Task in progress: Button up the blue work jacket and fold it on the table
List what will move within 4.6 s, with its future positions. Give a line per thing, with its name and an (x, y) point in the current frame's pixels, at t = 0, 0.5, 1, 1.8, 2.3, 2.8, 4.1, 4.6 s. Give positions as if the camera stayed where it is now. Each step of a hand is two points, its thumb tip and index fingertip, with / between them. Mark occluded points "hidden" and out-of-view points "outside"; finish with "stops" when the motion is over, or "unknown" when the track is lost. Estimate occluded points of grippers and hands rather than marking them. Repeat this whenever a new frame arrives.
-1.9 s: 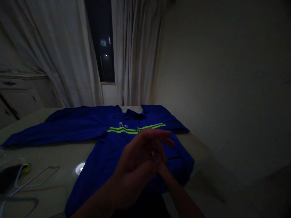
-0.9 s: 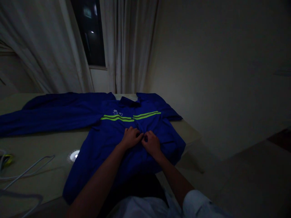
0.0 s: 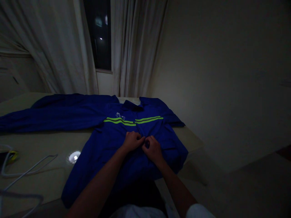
right hand: (145, 143)/(145, 144) (144, 144)/(145, 145) (143, 143)/(146, 145) (144, 142)/(145, 144) (145, 142)/(145, 143) (145, 140)/(145, 141) (145, 167)/(147, 161) (146, 165)/(148, 164)

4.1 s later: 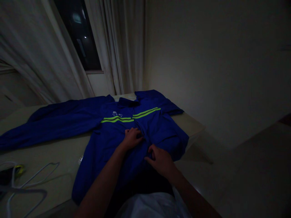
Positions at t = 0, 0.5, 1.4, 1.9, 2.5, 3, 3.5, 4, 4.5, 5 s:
left hand: (143, 138)/(141, 138) (143, 138)/(142, 138) (148, 149)/(149, 149) (147, 154)/(145, 155) (147, 154)/(147, 150) (145, 153)/(146, 155) (147, 154)/(150, 154) (146, 155)/(145, 156) (142, 155)/(143, 158) (142, 155)/(143, 159)
right hand: (147, 158)/(149, 152) (148, 156)/(150, 155) (153, 150)/(152, 149) (154, 153)/(152, 151) (153, 153)/(152, 152) (152, 152)/(150, 151) (153, 154)/(152, 154) (151, 154)/(151, 153) (149, 153)/(149, 153) (149, 152)/(149, 153)

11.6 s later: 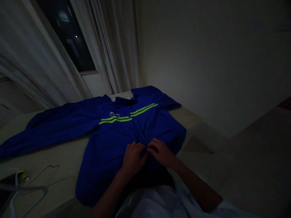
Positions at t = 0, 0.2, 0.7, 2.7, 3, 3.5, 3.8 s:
blue work jacket with neon stripes: (132, 135) (132, 136) (132, 135) (133, 123) stops
left hand: (145, 152)/(145, 153) (146, 159)/(147, 156) (132, 131)/(131, 130) (127, 101)/(125, 99) (128, 106)/(126, 101) unknown
right hand: (148, 150)/(148, 151) (152, 152)/(153, 154) (139, 136)/(137, 130) (163, 99)/(163, 99) (167, 104)/(167, 103) (131, 117)/(131, 111) (129, 114)/(132, 110)

